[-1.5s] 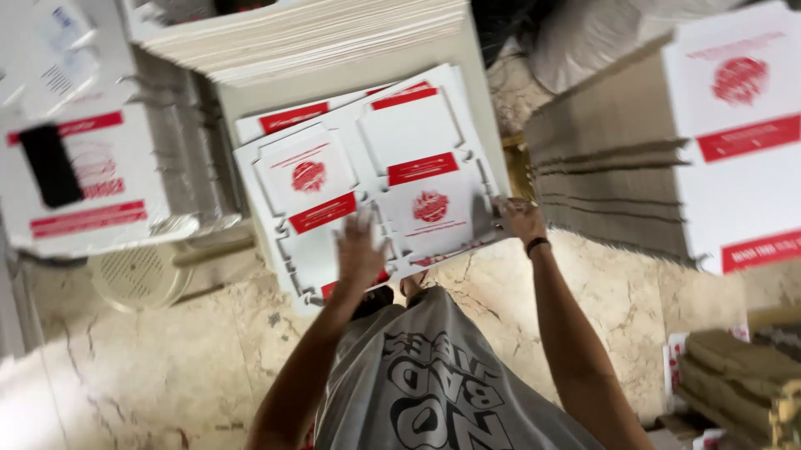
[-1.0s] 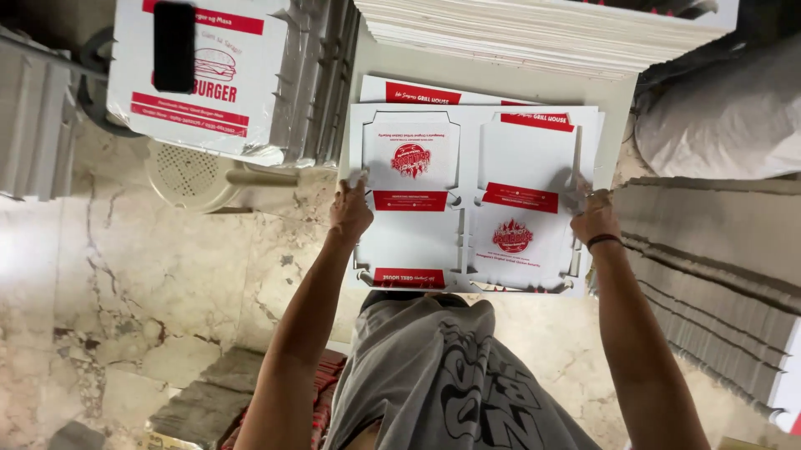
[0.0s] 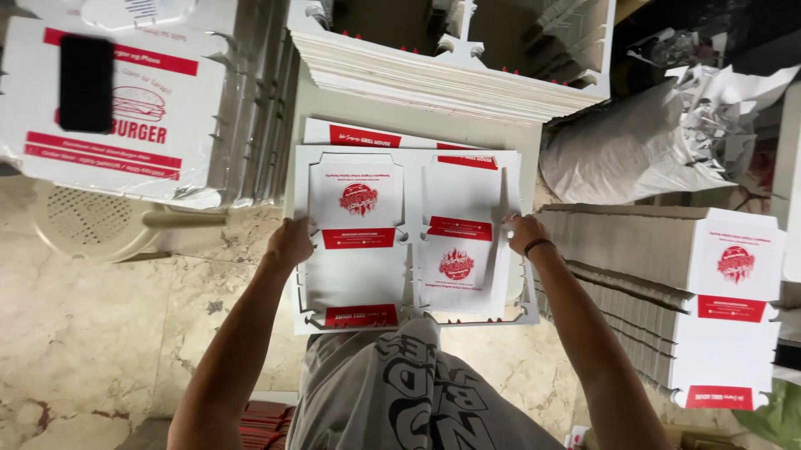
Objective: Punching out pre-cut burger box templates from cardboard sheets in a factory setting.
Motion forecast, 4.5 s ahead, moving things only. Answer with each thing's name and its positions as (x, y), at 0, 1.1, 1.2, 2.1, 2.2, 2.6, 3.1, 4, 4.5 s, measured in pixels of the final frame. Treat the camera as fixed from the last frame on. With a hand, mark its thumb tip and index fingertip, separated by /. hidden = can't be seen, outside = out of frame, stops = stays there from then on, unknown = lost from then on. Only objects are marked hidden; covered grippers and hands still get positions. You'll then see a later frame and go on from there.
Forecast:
white cardboard cut-out frame: (414, 235) (421, 249) (428, 248) outside outside outside outside (456, 25) (456, 25)
left hand: (307, 245)/(312, 227) (314, 236)/(319, 222) (307, 234)/(316, 220) outside outside outside outside outside (329, 206)/(293, 156)
right hand: (511, 238)/(509, 224) (532, 254)/(519, 237) (555, 260)/(541, 246) outside outside outside outside outside (536, 257)/(535, 253)

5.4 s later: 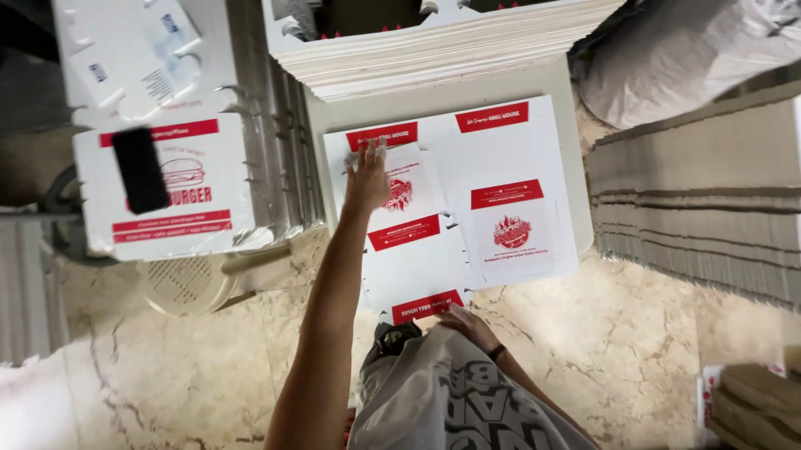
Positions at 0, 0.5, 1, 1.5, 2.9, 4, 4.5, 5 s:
red and white burger box templates: (404, 233) (415, 224) (436, 232) (451, 214) outside outside outside outside
printed pre-cut cardboard sheets: (457, 200) (457, 200) (457, 200) (457, 200) (457, 200) (457, 200) (457, 200) (445, 188)
left hand: (386, 180)/(385, 147) (325, 197)/(325, 184) (352, 199)/(348, 172) (351, 180)/(356, 170) outside outside (444, 195)/(420, 167) (380, 268)/(361, 261)
right hand: (446, 309)/(442, 311) (498, 292)/(497, 285) (522, 305)/(516, 290) (538, 269)/(540, 257) outside outside (634, 243)/(645, 234) (558, 228)/(563, 228)

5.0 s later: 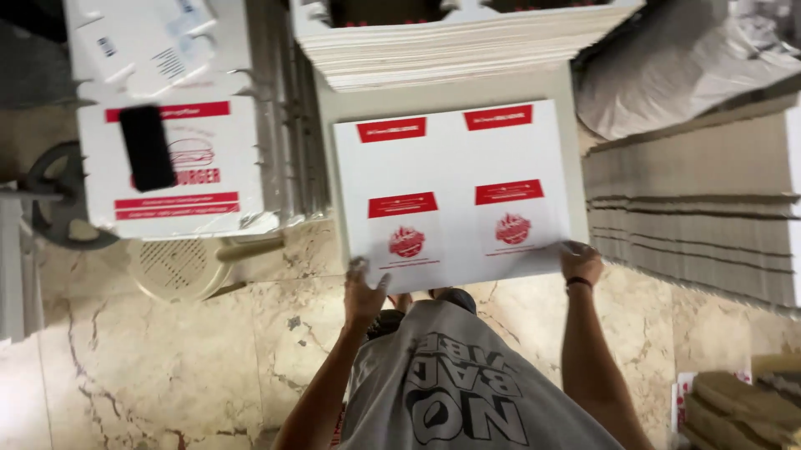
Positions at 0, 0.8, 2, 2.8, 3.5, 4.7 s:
printed pre-cut cardboard sheets: (454, 198) (448, 194) (431, 197) (440, 199) (443, 195) (446, 193)
left hand: (392, 274)/(372, 266) (395, 271)/(372, 257) (361, 263)/(341, 248) (371, 268)/(352, 254) (370, 277)/(353, 262) (363, 278)/(352, 255)
right hand: (560, 242)/(565, 242) (557, 242)/(568, 241) (567, 259)/(564, 260) (584, 256)/(574, 258) (580, 254)/(576, 254) (597, 275)/(574, 269)

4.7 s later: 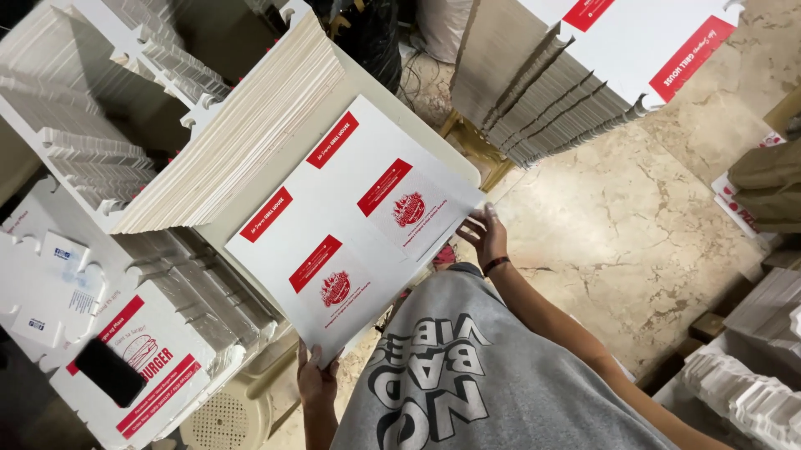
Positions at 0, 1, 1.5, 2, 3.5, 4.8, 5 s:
printed pre-cut cardboard sheets: (350, 225) (358, 211) (356, 212) (355, 213) (354, 239) (261, 265) (270, 251)
left hand: (320, 346)/(304, 334) (459, 208)/(461, 193) (460, 203)/(462, 191) (471, 212)/(473, 203) (321, 355)/(309, 358) unknown
right hand: (487, 201)/(473, 209) (468, 206)/(458, 199) (470, 205)/(463, 199) (482, 201)/(480, 200) (450, 231)/(458, 235) (412, 105)/(405, 117) (400, 99)/(393, 94)

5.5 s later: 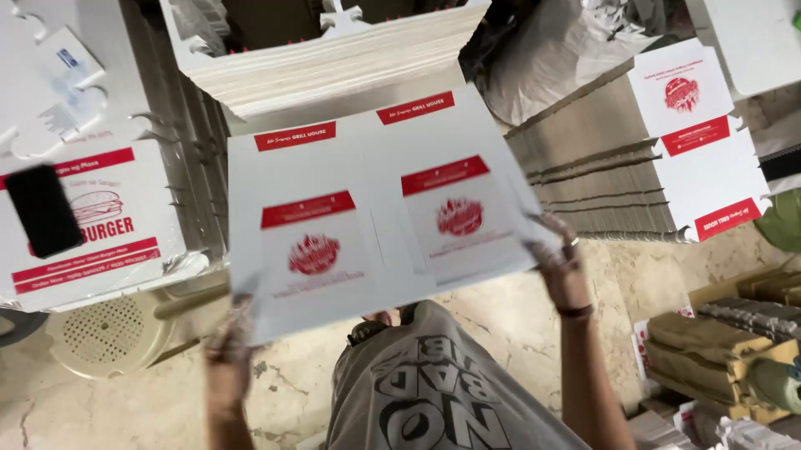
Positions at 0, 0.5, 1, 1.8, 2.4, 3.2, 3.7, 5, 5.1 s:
printed pre-cut cardboard sheets: (379, 200) (375, 228) (373, 222) (374, 225) stops
left hand: (238, 322)/(231, 316) (362, 296)/(342, 265) (438, 277)/(455, 232) (455, 261)/(470, 226) (470, 238)/(460, 189) (451, 212)/(443, 173) (457, 207)/(442, 171) (436, 216)/(442, 186) (416, 238)/(415, 204)
right hand: (558, 251)/(547, 227) (481, 278)/(476, 283) (467, 285)/(467, 298) (470, 280)/(466, 285) (478, 261)/(485, 271) (475, 208)/(469, 228) (486, 188)/(479, 215) (486, 226)/(487, 242) (509, 246)/(501, 265)

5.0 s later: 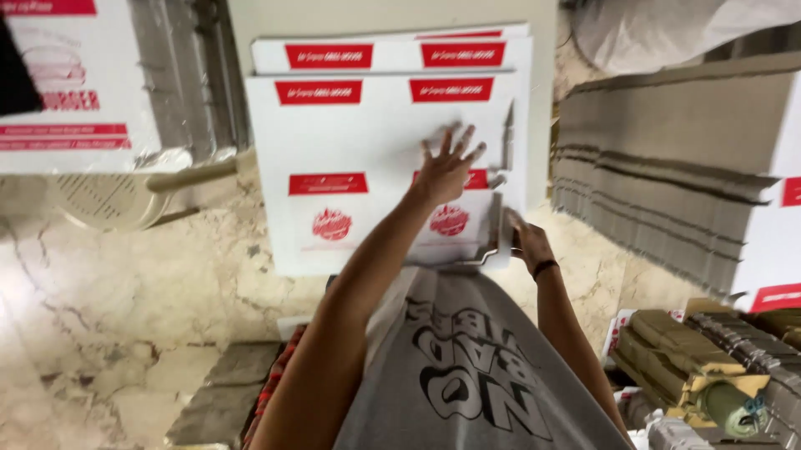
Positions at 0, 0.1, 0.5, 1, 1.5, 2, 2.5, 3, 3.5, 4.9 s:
left hand: (458, 180)/(477, 147) (428, 201)/(437, 163) (394, 237)/(403, 196) (424, 222)/(451, 182) (357, 258)/(371, 205) (351, 249)/(370, 206) (339, 230)/(358, 210) (333, 231)/(362, 199) (292, 234)/(311, 242) (275, 196)/(307, 214)
right hand: (511, 208)/(506, 222) (528, 237)/(512, 249) (400, 240)/(382, 244) (418, 267)/(419, 250) (383, 263)/(389, 271) (352, 264)/(360, 276) (374, 275)/(370, 285) (323, 268)/(314, 270) (325, 286)/(327, 302) (289, 191)/(310, 212)

